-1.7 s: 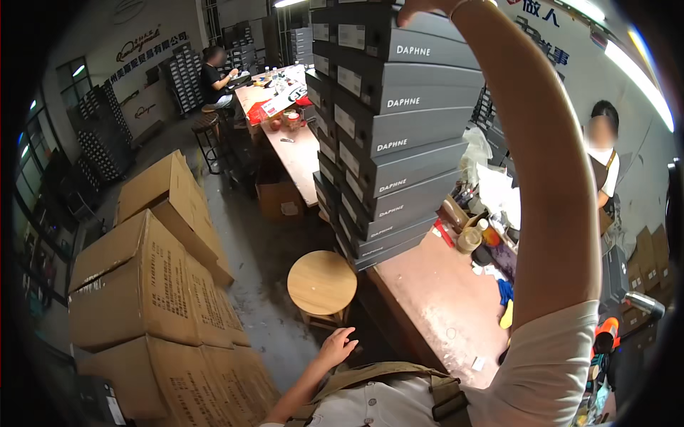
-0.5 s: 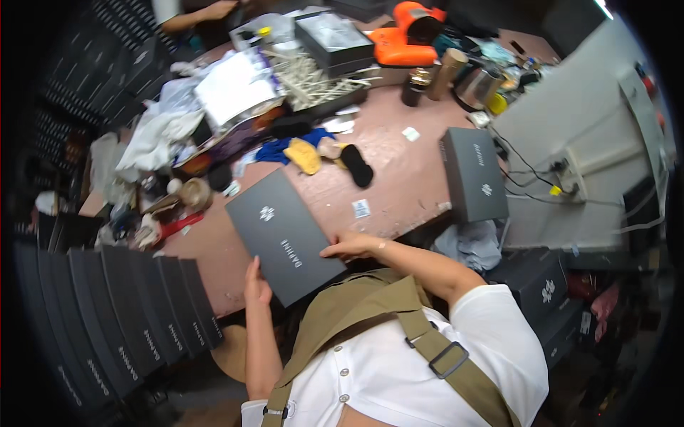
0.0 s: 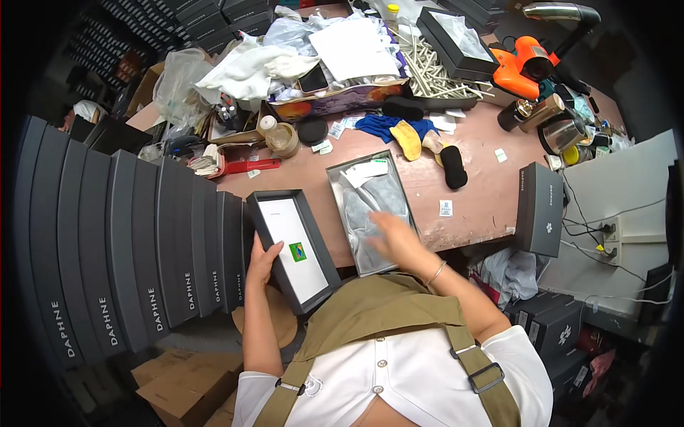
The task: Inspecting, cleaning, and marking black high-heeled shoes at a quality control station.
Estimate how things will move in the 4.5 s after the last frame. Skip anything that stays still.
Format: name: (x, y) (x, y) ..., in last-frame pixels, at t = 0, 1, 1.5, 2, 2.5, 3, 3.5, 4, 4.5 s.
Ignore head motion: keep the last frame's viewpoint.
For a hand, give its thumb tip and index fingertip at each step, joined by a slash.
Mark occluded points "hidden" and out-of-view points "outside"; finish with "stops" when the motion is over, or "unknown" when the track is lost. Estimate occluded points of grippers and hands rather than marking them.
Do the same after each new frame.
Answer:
dark gray shoebox lid: (292, 249) (284, 230) stops
black high-heeled loafer: hidden (408, 210) (360, 178) (344, 194) (404, 179) (334, 238) (324, 248) (345, 258) (319, 214)
white shoe dust bag: (383, 203) (410, 206) (359, 168) (343, 221) (267, 181) (279, 204) stops
crumpled white paper stuffing: hidden hidden hidden hidden (401, 172) (333, 233) (369, 204) (368, 183) (368, 183)
left hand: (281, 241)/(261, 218) (361, 210)/(359, 181) (354, 212)/(365, 200) (310, 242)/(324, 221) (260, 236)/(254, 229) (292, 220)/(329, 208) (289, 226)/(319, 220) (304, 226)/(329, 216) (285, 212)/(304, 193)
right hand: (367, 244)/(369, 221) (404, 196)/(400, 191) (385, 186)/(391, 165) (399, 232)/(402, 225) (427, 191)/(428, 169) (371, 245)/(357, 239) (379, 220)/(375, 204) (343, 250)/(342, 246) (338, 208)/(323, 211)

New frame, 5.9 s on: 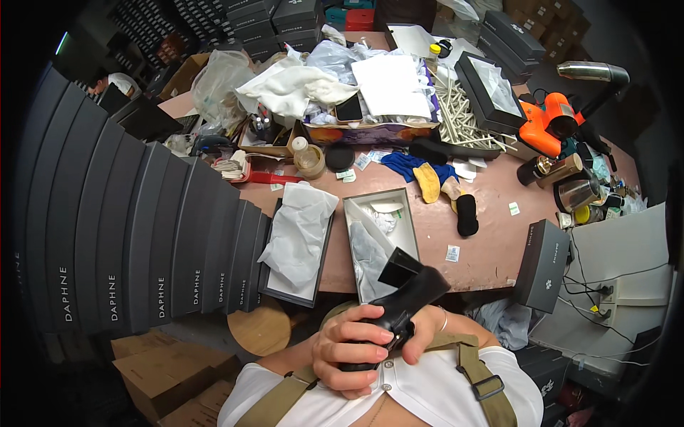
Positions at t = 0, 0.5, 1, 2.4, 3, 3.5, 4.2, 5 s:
black high-heeled loafer: (398, 310) (390, 308) (336, 279) (359, 275) (359, 277) (348, 271) (359, 269) (316, 264)
crumpled white paper stuffing: (384, 221) (384, 221) (384, 221) (384, 221) (384, 221) (385, 239) (368, 269) hidden
left hand: (371, 389)/(371, 377) (352, 356)/(355, 330) (307, 257)/(320, 246) (340, 263)/(361, 263) (351, 269)/(360, 262) (343, 267)/(341, 254) (361, 271)/(349, 247) (314, 254)/(340, 242)
right hand: (420, 365)/(383, 352) (418, 328)/(359, 316) (365, 313)/(347, 302) (373, 293)/(372, 288) (369, 266)/(371, 261) (383, 250)/(385, 231) (363, 275)/(363, 229) (361, 305)/(350, 270)

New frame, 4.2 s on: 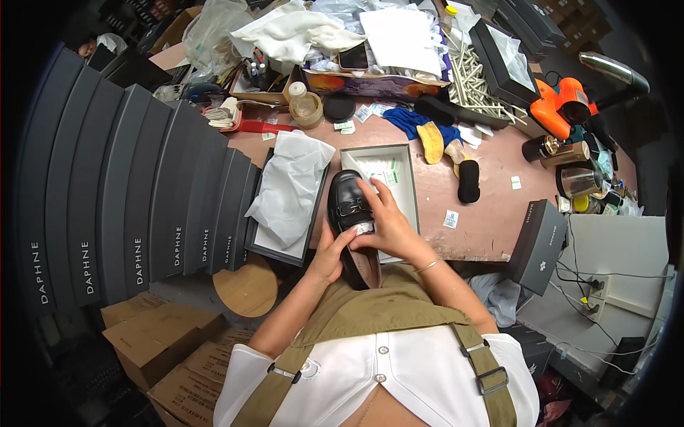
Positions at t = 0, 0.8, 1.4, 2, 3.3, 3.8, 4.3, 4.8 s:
black high-heeled loafer: (354, 226) (308, 220) (316, 231) stops
left hand: (356, 229)/(344, 202) (306, 209)/(335, 196) (318, 217)/(330, 202) (311, 215)/(324, 203) (311, 212)/(323, 199) (316, 216)/(328, 204) (323, 221)/(329, 204) (323, 222)/(326, 207)
right hand: (358, 234)/(361, 183) (356, 267)/(346, 228) (359, 239)/(361, 227) (365, 230)/(363, 225) (363, 230)/(352, 222) (359, 229)/(353, 222) (361, 231)/(353, 224) (362, 233)/(350, 221)

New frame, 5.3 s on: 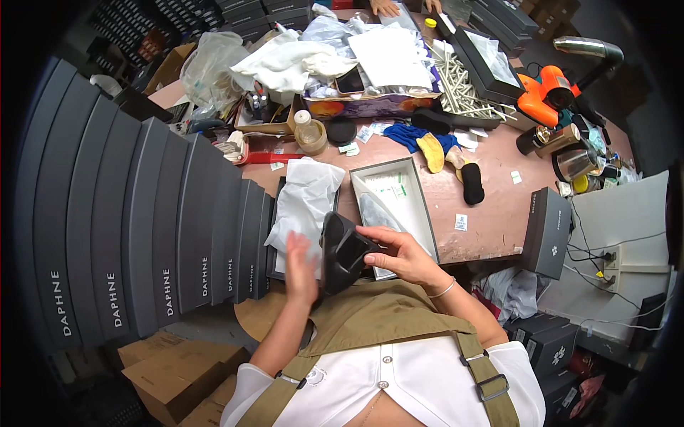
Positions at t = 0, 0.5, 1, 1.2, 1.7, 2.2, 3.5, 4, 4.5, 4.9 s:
black high-heeled loafer: (344, 254) (374, 255) (376, 255) (373, 256) (370, 264) (358, 282) (330, 252) stops
left hand: (318, 243)/(330, 227) (371, 274)/(366, 253) (370, 276)/(371, 259) (368, 276)/(370, 259) (366, 268)/(370, 256) (350, 256)/(354, 238) (332, 240)/(341, 241) stops
right hand: (366, 261)/(355, 231) (385, 284)/(369, 255) (388, 285)/(372, 256) (386, 285)/(371, 256) (389, 281)/(372, 255) (364, 260)/(350, 245) (262, 95)/(266, 88) (266, 79)/(268, 77) (264, 101)/(263, 99) (258, 82)/(258, 83)

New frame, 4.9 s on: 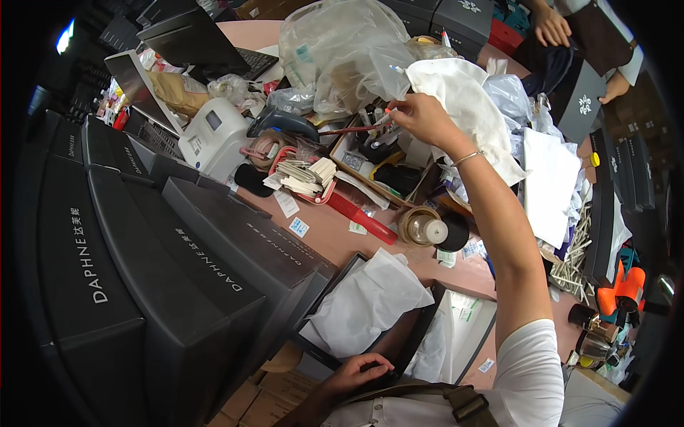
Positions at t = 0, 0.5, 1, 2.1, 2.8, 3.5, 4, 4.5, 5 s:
black high-heeled loafer: (376, 377) (376, 395) outside outside outside stops
white marker pen: (383, 121) (455, 260) (465, 402) outside outside outside outside stops
left hand: (385, 368)/(392, 369) (349, 354)/(385, 351) (427, 410)/(428, 407) outside/(433, 422) outside/(437, 426) stops
right hand: (395, 113)/(392, 110) (493, 255)/(481, 251) (495, 396)/(471, 395) outside/(500, 426) outside stops

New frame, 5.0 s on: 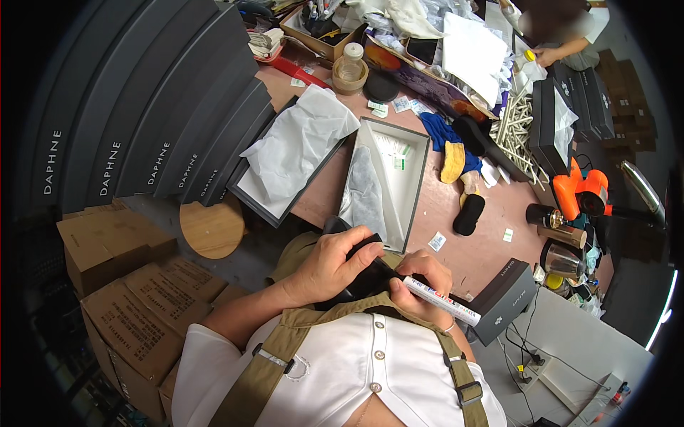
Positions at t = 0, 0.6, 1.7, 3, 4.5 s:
black high-heeled loafer: (363, 270) (360, 271) (356, 270) (363, 161) (294, 121)
white marker pen: (438, 300) (452, 291) (414, 218) hidden hidden
white shoe dust bag: (366, 190) (366, 190) (366, 190) hidden (355, 169)
left hand: (381, 248)/(372, 245) (377, 243)/(374, 245) (372, 245)/(367, 246) (275, 148)/(325, 137) (287, 132)/(320, 132)
right hand: (387, 281)/(401, 272) (404, 276)/(418, 268) (377, 242)/(371, 233) (377, 209)/(371, 171) (323, 243)/(320, 224)

